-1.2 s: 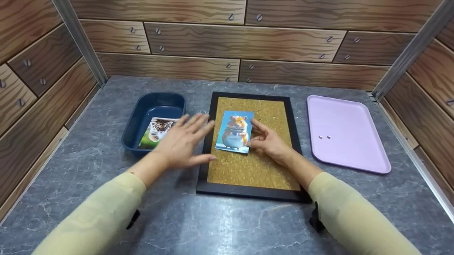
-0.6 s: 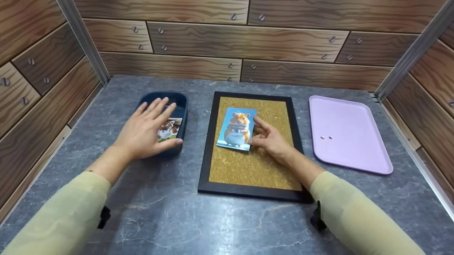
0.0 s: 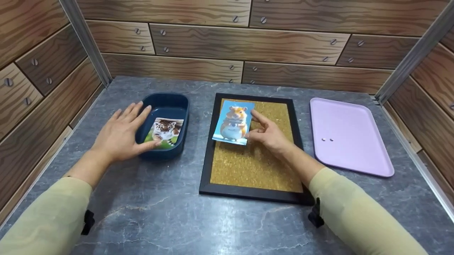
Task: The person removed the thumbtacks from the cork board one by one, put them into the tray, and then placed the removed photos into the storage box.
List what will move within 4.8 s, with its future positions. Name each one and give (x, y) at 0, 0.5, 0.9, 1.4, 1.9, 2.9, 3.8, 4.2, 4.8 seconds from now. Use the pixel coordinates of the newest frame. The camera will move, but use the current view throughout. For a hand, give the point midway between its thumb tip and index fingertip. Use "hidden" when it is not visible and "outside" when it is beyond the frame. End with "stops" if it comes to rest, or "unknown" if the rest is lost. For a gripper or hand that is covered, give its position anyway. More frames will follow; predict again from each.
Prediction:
blue hamster photo: (233, 123) (227, 115) (219, 108) (208, 107) (194, 109) (177, 117) (169, 123) (167, 124) (164, 126)
left hand: (164, 128) (158, 136) (156, 140) unknown
right hand: (255, 127) (248, 119) (241, 114) (231, 112) (216, 113) (198, 120) (190, 124) (188, 125) (183, 127)

